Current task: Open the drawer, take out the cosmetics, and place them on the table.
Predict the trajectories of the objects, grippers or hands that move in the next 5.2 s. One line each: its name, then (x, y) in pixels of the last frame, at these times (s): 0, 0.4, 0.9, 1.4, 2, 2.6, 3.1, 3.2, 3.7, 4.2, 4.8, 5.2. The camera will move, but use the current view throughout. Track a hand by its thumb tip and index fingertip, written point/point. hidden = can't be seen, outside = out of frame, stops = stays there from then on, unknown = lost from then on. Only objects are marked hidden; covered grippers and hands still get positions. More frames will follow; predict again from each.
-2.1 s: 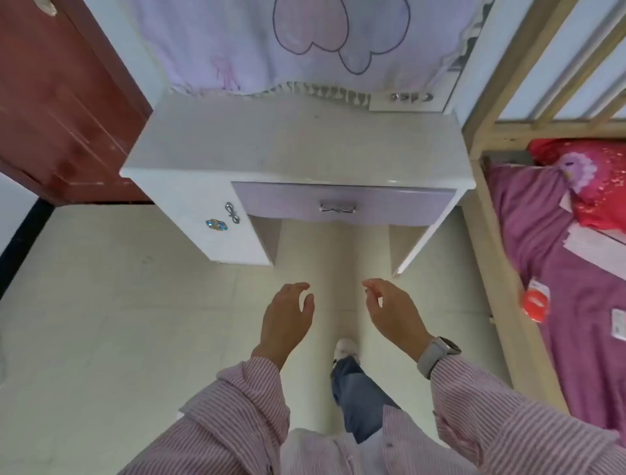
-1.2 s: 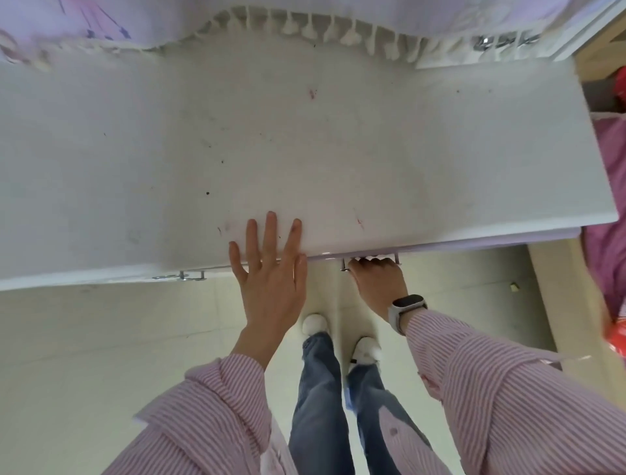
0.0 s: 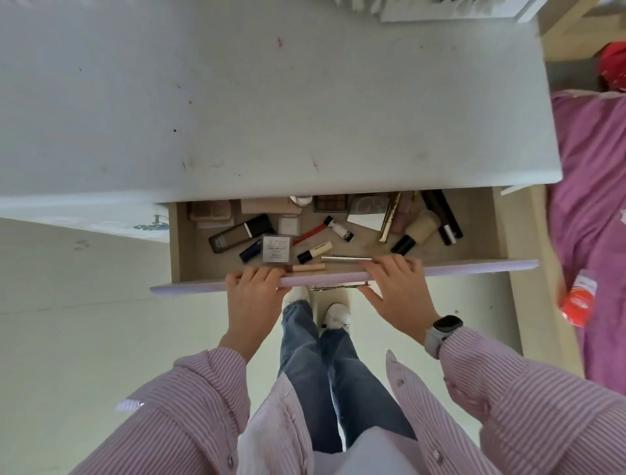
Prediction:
clear square compact with label: (276, 249) (276, 249) (276, 249) (283, 259) (272, 258) (142, 121) (106, 41) (99, 35) stops
red makeup pencil: (309, 234) (309, 234) (309, 234) (302, 241) (293, 250) (201, 95) (122, 19) (123, 36) stops
beige concealer with black cap: (315, 253) (315, 253) (315, 253) (305, 257) (317, 245) (232, 118) (140, 33) (141, 23) (131, 22) stops
brown rectangular foundation bottle: (241, 233) (241, 233) (241, 233) (241, 233) (241, 233) (241, 233) (241, 233) (241, 233) (241, 233) (241, 233) (256, 243) (260, 246)
navy lipstick tube: (251, 251) (251, 251) (251, 251) (251, 251) (251, 251) (251, 251) (251, 251) (251, 251) (251, 251) (256, 254) (261, 258) (265, 262)
silver square compact: (369, 214) (369, 214) (369, 214) (369, 214) (369, 214) (369, 214) (369, 214) (369, 214) (369, 214) (369, 214) (355, 231) (347, 249)
left hand: (284, 293)/(279, 283) (284, 306)/(281, 293) (300, 300)/(284, 294) (282, 260)/(275, 232) (274, 257)/(270, 249) (132, 106)/(118, 90) (91, 24)/(74, 7) (85, 18)/(75, 6) (100, 62)/(97, 42) (253, 248)/(259, 233) (249, 268)/(247, 228) (250, 261)/(248, 238)
right hand: (364, 280)/(368, 267) (374, 289)/(375, 281) (366, 289)/(371, 289) (318, 273)/(316, 250) (325, 243)/(318, 234) (218, 119)/(232, 114) (121, 29)/(144, 40) (121, 20)/(141, 23) (142, 6)/outside (307, 241)/(304, 235) (355, 248)/(356, 221) (340, 256)/(340, 230)

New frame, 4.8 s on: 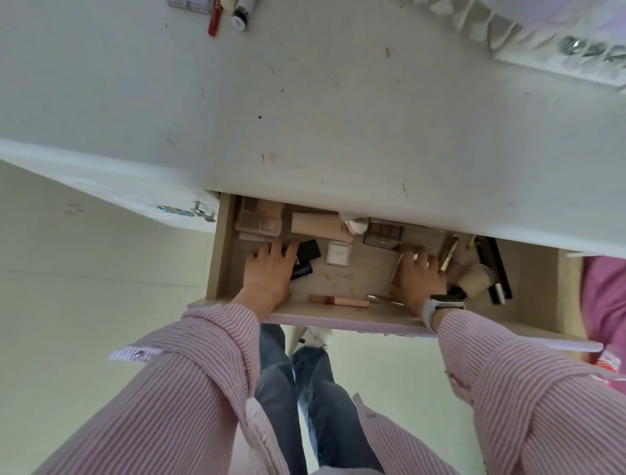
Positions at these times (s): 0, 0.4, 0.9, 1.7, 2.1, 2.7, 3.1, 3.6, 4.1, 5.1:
brown rectangular foundation bottle: (298, 255) (301, 258) (305, 230) (318, 32) (323, 37) (313, 38) stops
navy lipstick tube: (300, 271) (303, 277) (295, 247) (312, 0) outside outside stops
silver square compact: (403, 262) (399, 282) (377, 235) (365, 35) (362, 30) (353, 16) stops
peach lip gloss tube: (339, 301) (339, 301) (339, 301) (339, 301) (339, 301) (339, 301) (339, 301) (347, 302) (356, 257) (255, 124)
small clear square case: (338, 254) (338, 254) (338, 254) (338, 254) (338, 254) (338, 254) (338, 254) (338, 254) (317, 228) (250, 146)
gold mascara tube: (447, 253) (447, 253) (447, 253) (447, 253) (447, 253) (447, 253) (447, 253) (447, 253) (438, 248) (353, 135)
slim silver makeup pen: (385, 300) (385, 300) (385, 300) (385, 300) (385, 300) (385, 300) (385, 300) (379, 308) (422, 259) (354, 153)
left hand: (286, 280)/(293, 236) (289, 273)/(291, 247) (303, 256)/(297, 217) outside/(301, 5) (306, 7)/outside (323, 92)/(322, 44) (334, 276)/(345, 270) (337, 302)/(334, 304) (346, 265)/(344, 242) (265, 131)/(250, 117)
right hand: (400, 281)/(406, 252) (389, 288)/(392, 259) (371, 217)/(379, 213) (377, 33)/(389, 41) (366, 39)/(385, 25) (367, 73)/(371, 47) (397, 291)/(387, 279) (394, 299)/(395, 298) (416, 258)/(430, 262) (339, 154)/(340, 164)

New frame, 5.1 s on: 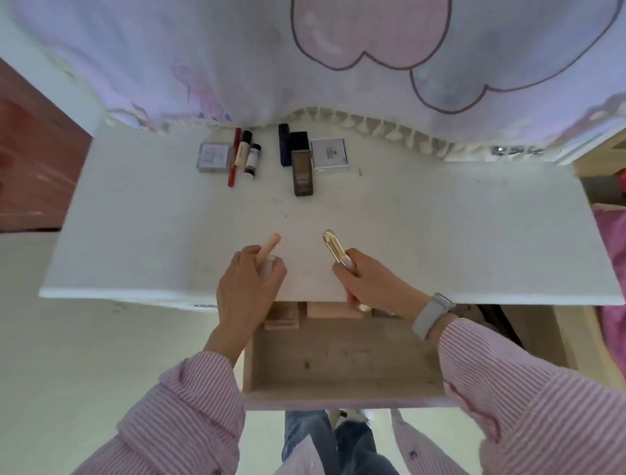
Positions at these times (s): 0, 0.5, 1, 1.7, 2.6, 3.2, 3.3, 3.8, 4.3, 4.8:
peach lip gloss tube: (268, 248) (204, 190) (192, 185) (215, 207) stops
small clear square case: (266, 266) (233, 235) (204, 207) hidden (197, 212) stops
gold mascara tube: (339, 255) (243, 202) (223, 214) stops
slim silver makeup pen: (344, 261) (247, 202) (241, 206) stops
brown eyeshadow palette: (282, 314) (282, 314) (282, 314) (282, 314) (282, 314) (305, 351) (306, 354) (304, 353) (297, 357) (299, 353)
pink blush compact: hidden hidden hidden hidden hidden (282, 305) (282, 304) (294, 317) (300, 337) (306, 358)
flat peach cosmetic tube: (334, 310) (334, 310) (334, 310) (334, 310) (334, 310) (331, 313) (331, 320) (337, 338) (316, 346) (329, 328)
left hand: (275, 256)/(263, 244) (204, 196)/(189, 186) (187, 189)/(187, 187) (195, 209)/(206, 200) (297, 350)/(300, 320) (305, 348)/(295, 316) (305, 344)/(294, 301) (295, 330)/(287, 307) (291, 327)/(288, 308) (296, 349)/(290, 326)
right hand: (332, 266)/(335, 272) (232, 195)/(247, 211) (235, 193)/(244, 177) (231, 217)/(219, 191) (345, 349)/(337, 338) (351, 347)/(338, 317) (353, 344)/(339, 318) (335, 344)/(342, 331) (305, 342)/(312, 333) (320, 327)/(328, 326)

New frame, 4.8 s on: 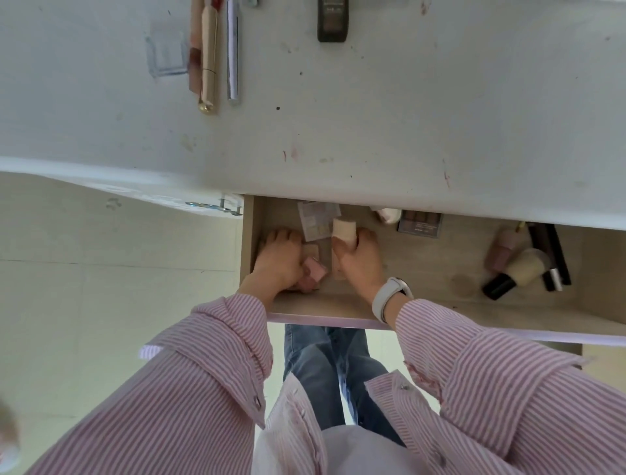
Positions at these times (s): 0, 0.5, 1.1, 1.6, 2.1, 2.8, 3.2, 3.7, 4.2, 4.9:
brown eyeshadow palette: (305, 264) (303, 255) (282, 249) (262, 192) (302, 79) (297, 66) (297, 66) (300, 67) (290, 80) (290, 80)
pink blush compact: (313, 270) (306, 266) (290, 257) (241, 173) (280, 52) (260, 19) outside stops
clear pastel eyeshadow palette: (319, 220) (320, 224) (312, 258) (304, 231) (357, 64) (366, 73) stops
flat peach cosmetic tube: (343, 240) (327, 249) (321, 271) (343, 205) (392, 97) (438, 88) (417, 56) (412, 54) (406, 70) (406, 70)
bunch of dark makeup pencils: (550, 255) (550, 255) (550, 255) (550, 255) (550, 255) (550, 255) (550, 255) (550, 255) (550, 255) (537, 251)
left hand: (303, 260)/(297, 235) (308, 257)/(299, 241) (283, 257)/(277, 231) (239, 175)/(220, 137) (266, 48)/(257, 31) outside (273, 6)/outside (317, 90)/(302, 72) (431, 264)/(428, 250) (528, 298)/(513, 237)
right hand: (333, 238)/(342, 238) (327, 252)/(329, 235) (322, 275)/(319, 254) (323, 222)/(324, 181) (381, 56)/(405, 49) (455, 35)/(465, 28) (430, 58)/(442, 24) (415, 81)/(432, 40) (505, 261)/(493, 253) (548, 268)/(555, 248)

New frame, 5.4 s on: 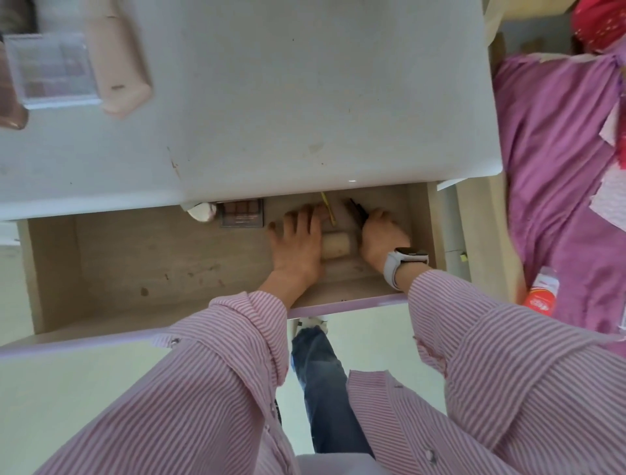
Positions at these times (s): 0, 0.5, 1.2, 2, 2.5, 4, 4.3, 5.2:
beige foundation bottle with black cap: (334, 245) (327, 249) (235, 218) (203, 26) (199, 28) (191, 42) stops
small pink liquid blush bottle: hidden hidden hidden hidden (153, 49) (153, 32) stops
bunch of dark makeup pencils: (358, 214) (346, 234) (307, 211) (253, 36) (265, 58) (230, 52) stops
left hand: (317, 258)/(318, 206) (318, 260)/(317, 221) (253, 246)/(233, 184) (207, 10)/outside (207, 47)/(197, 3) (252, 229)/(259, 203) (267, 256)/(252, 211) (258, 252)/(246, 203)
right hand: (371, 232)/(378, 217) (365, 247)/(367, 234) (316, 231)/(316, 223) (238, 16)/(243, 24) (282, 9)/outside (316, 164)/(292, 150) (326, 246)/(319, 218) (296, 206)/(301, 197)

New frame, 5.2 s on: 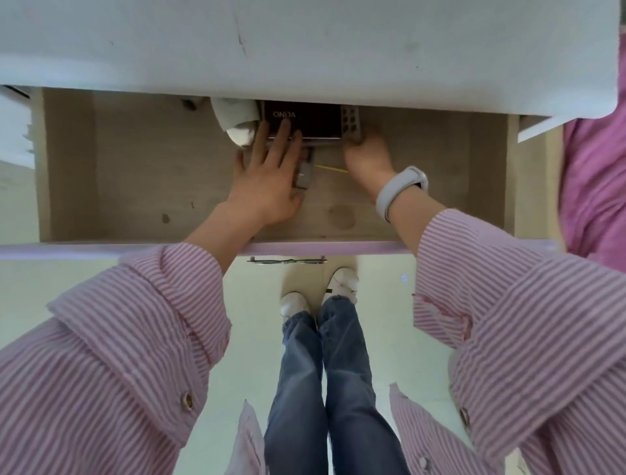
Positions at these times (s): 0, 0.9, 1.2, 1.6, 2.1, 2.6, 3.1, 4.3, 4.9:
dark rectangular makeup case: (301, 121) (281, 150) (237, 158) (196, 161) (213, 189) (231, 186) (317, 41) outside outside
white false eyelash tray: (350, 123) (350, 123) (350, 123) (350, 123) (308, 121) (335, 132) outside outside outside
thin yellow stick: (332, 168) (349, 185) (362, 177) (382, 138) (372, 146) (414, 146) outside outside outside
left hand: (302, 189)/(296, 130) (267, 156)/(257, 156) (208, 154)/(207, 155) (206, 172)/(186, 152) (248, 215)/(239, 186) (231, 190)/(220, 174) outside outside (423, 74)/(433, 39)
right hand: (349, 143)/(353, 138) (361, 190)/(363, 188) (373, 186)/(375, 197) (361, 166)/(360, 174) (339, 171)/(341, 171) (374, 182)/(376, 185) outside/(598, 13) outside outside

